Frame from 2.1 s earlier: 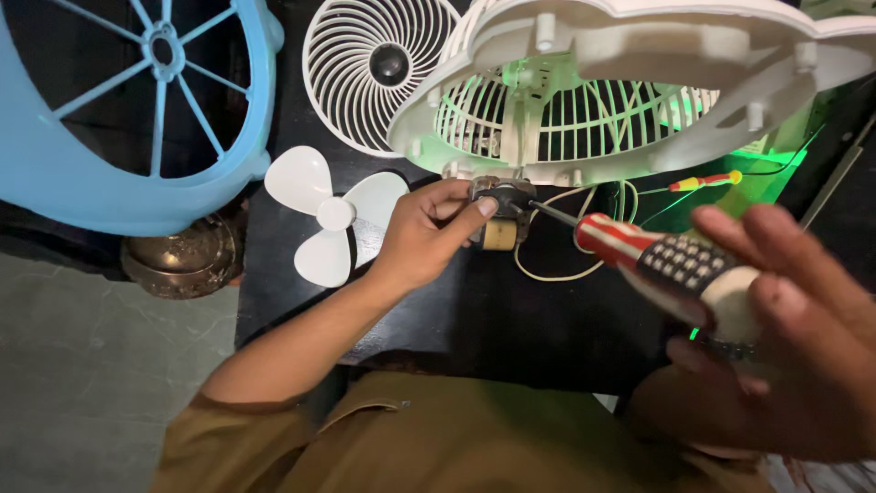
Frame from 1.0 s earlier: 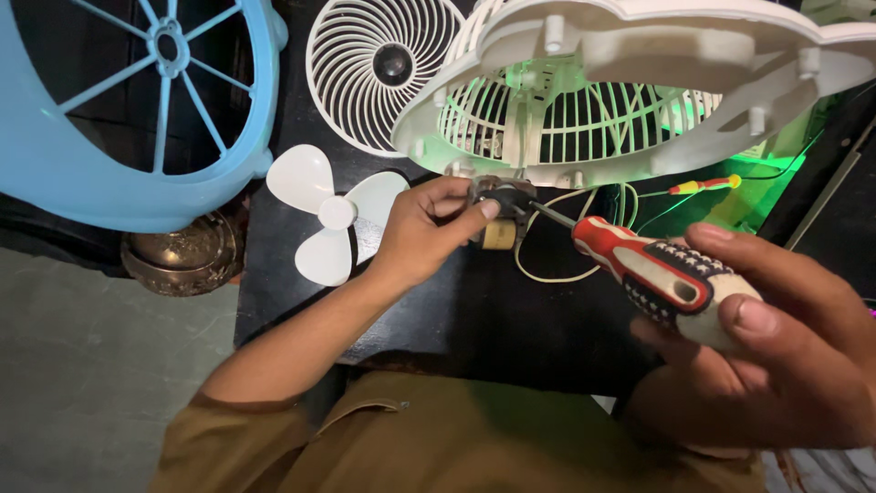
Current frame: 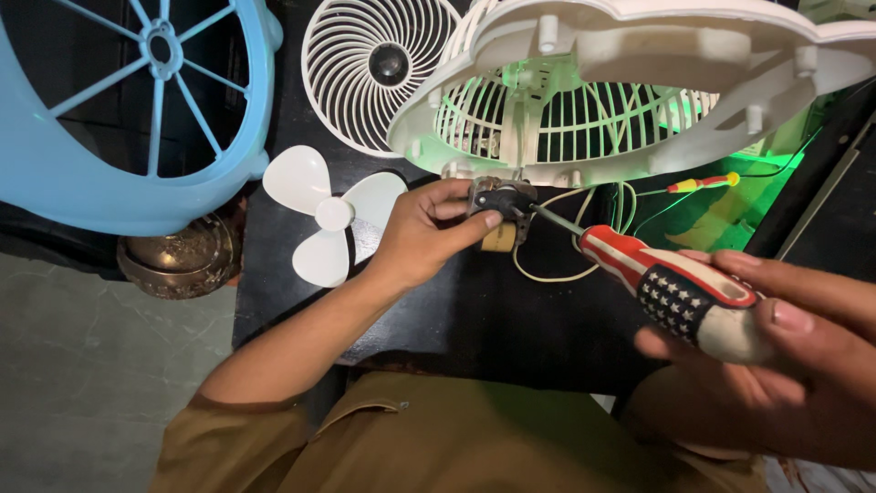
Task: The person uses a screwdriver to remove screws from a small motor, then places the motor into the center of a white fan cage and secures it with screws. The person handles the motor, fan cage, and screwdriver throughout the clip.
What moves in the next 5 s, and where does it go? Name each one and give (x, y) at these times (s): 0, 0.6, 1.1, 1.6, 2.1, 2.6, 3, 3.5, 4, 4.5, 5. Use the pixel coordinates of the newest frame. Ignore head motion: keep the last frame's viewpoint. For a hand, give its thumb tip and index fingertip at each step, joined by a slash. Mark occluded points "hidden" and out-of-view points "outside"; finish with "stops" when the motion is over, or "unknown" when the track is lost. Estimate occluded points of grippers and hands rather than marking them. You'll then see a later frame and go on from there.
screwdriver with American flag handle: (649, 277) (644, 280) (650, 275) (657, 280) (673, 293) (617, 267) (611, 260) (604, 279) (576, 282) (593, 277) (594, 270)
right hand: (784, 318)/(760, 254) (636, 359)/(725, 292) (708, 292)/(760, 261) (710, 311)/(754, 253) (777, 309)/(758, 239) (664, 298)/(734, 263) (649, 294)/(718, 261) (591, 316)/(699, 304) (589, 343)/(653, 308) (603, 310)/(676, 290) (601, 328)/(680, 282)

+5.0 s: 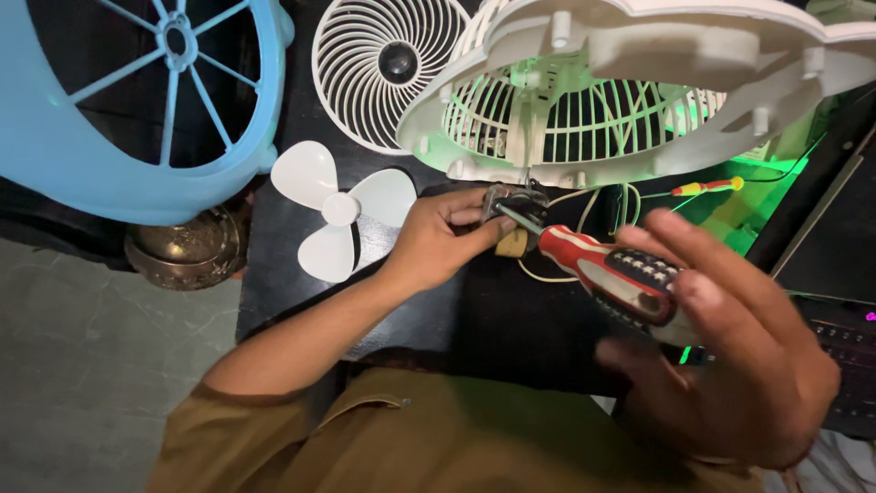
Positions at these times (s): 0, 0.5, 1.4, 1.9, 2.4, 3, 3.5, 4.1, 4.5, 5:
small electric fan motor: (516, 216) (513, 215) (513, 217) (514, 218) (515, 217) (511, 216) (512, 210) (501, 202) stops
screwdriver with American flag handle: (602, 270) (596, 274) (607, 273) (595, 283) (611, 267) (595, 278) (633, 276) (677, 255) (663, 256) (644, 269)
left hand: (505, 227)/(514, 197) (504, 225)/(511, 195) (504, 228)/(511, 197) (502, 230)/(511, 200) (505, 227)/(511, 200) (502, 227)/(507, 194) (500, 221)/(506, 186) (492, 204)/(497, 180) (492, 205)/(498, 177) (494, 211)/(500, 184)
right hand: (607, 328)/(688, 282) (602, 296)/(670, 279) (638, 300)/(704, 274) (626, 314)/(686, 299) (623, 291)/(705, 261) (598, 312)/(666, 289) (710, 283)/(750, 216) (775, 276)/(820, 226) (687, 308)/(780, 283) (652, 304)/(738, 287)

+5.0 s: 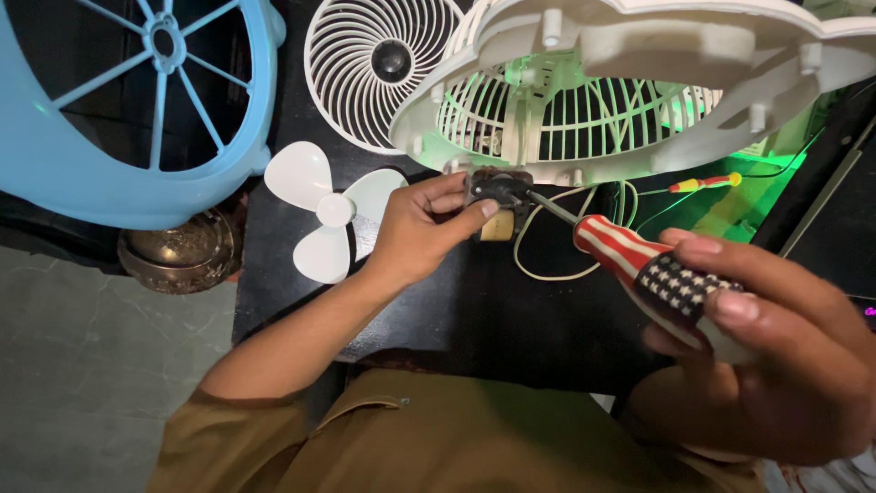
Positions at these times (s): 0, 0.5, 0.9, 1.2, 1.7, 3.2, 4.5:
small electric fan motor: (500, 203) (501, 205) (499, 203) (500, 204) (500, 205) (500, 205) (485, 221)
screwdriver with American flag handle: (641, 267) (641, 272) (637, 273) (646, 269) (642, 276) (739, 322) (558, 230)
left hand: (490, 208)/(496, 181) (491, 212)/(494, 186) (488, 208)/(494, 181) (489, 208)/(495, 183) (489, 210)/(495, 183) (479, 203)/(492, 192) (453, 192)/(486, 208)
right hand: (649, 303)/(737, 286) (636, 345)/(735, 308) (645, 322)/(727, 299) (648, 332)/(734, 274) (645, 355)/(738, 302) (707, 319)/(780, 257) (521, 233)/(536, 204)

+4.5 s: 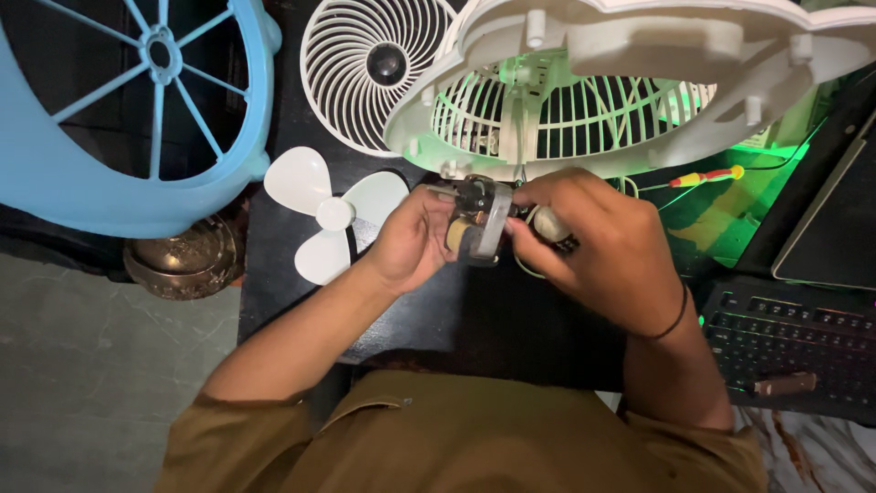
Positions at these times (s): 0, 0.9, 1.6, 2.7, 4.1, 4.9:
screwdriver with American flag handle: (550, 226) (542, 234) (555, 232) (668, 267) (586, 301) (531, 261)
left hand: (447, 190)/(481, 205) (455, 208)/(493, 221) (463, 206)/(504, 215) (496, 233)/(496, 201) (499, 238)/(499, 210) (493, 225)/(493, 204)
right hand: (513, 230)/(527, 200) (502, 240)/(518, 208) (510, 242)/(521, 209) (792, 365)/(782, 321) (714, 463)/(683, 413) (597, 354)/(582, 333)

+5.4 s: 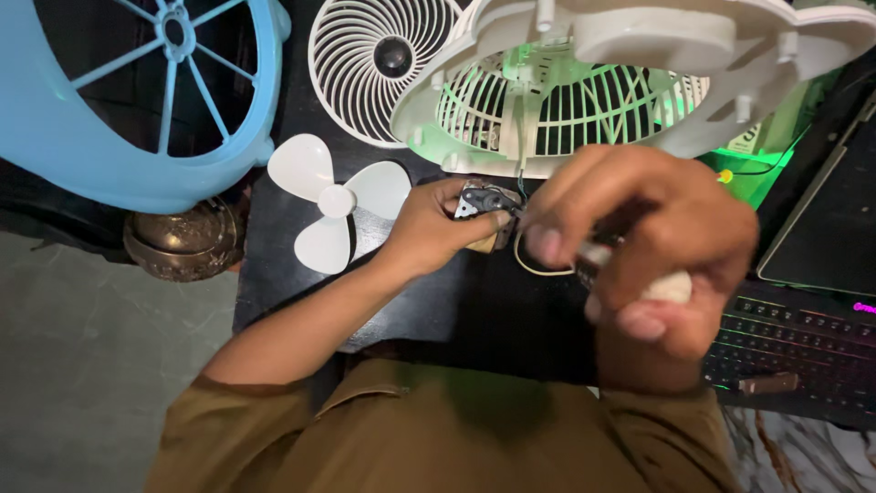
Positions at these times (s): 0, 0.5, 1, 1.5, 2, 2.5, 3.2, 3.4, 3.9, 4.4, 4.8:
screwdriver with American flag handle: (602, 260) (591, 236) (593, 253) (576, 250) (588, 247) (600, 244) (598, 248) (590, 261) (605, 236) (614, 241) (615, 248)
right hand: (628, 306)/(597, 294) (625, 214)/(580, 229) (584, 282)/(570, 284) (637, 245)/(589, 252) (586, 204)/(560, 233) (580, 265)/(567, 275) (587, 272)/(565, 257) (564, 284)/(556, 292) (597, 243)/(576, 242) (591, 246)/(587, 260) (595, 244)/(585, 256)

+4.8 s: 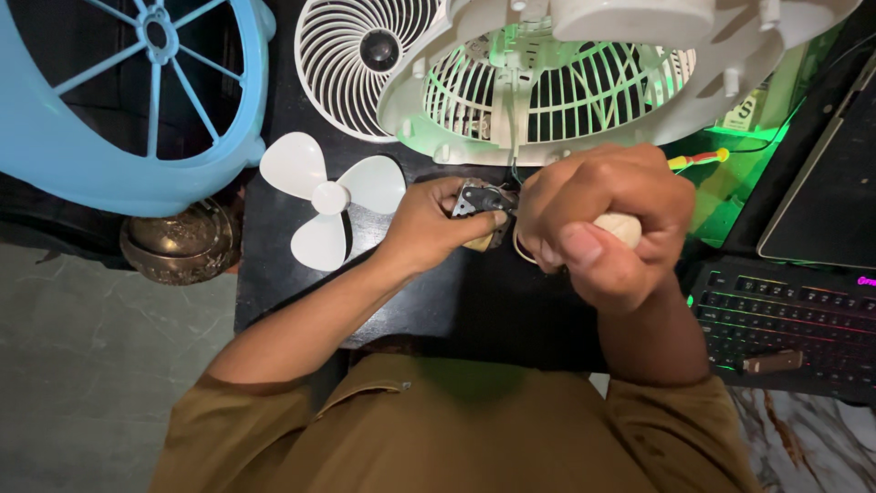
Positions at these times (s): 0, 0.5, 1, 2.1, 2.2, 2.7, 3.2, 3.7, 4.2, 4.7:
screwdriver with American flag handle: (600, 229) (580, 220) (555, 204) (536, 223) (535, 221) (544, 260) (546, 225) (543, 270) (547, 247) (526, 243)
left hand: (499, 218)/(498, 203) (502, 226)/(501, 214) (503, 227)/(504, 215) (506, 227)/(500, 217) (507, 231)/(498, 220) (498, 243)/(488, 232) (501, 234)/(490, 232) (500, 237)/(495, 229) (499, 241)/(489, 233) (518, 256)/(516, 224)
right hand: (578, 225)/(571, 239) (827, 233)/(729, 243) (637, 200)/(610, 219) (588, 185)/(547, 189) (586, 199)/(534, 195) (577, 247)/(530, 285) (612, 200)/(538, 231) (559, 249)/(534, 281) (583, 216)/(524, 243) (511, 289)/(504, 295)

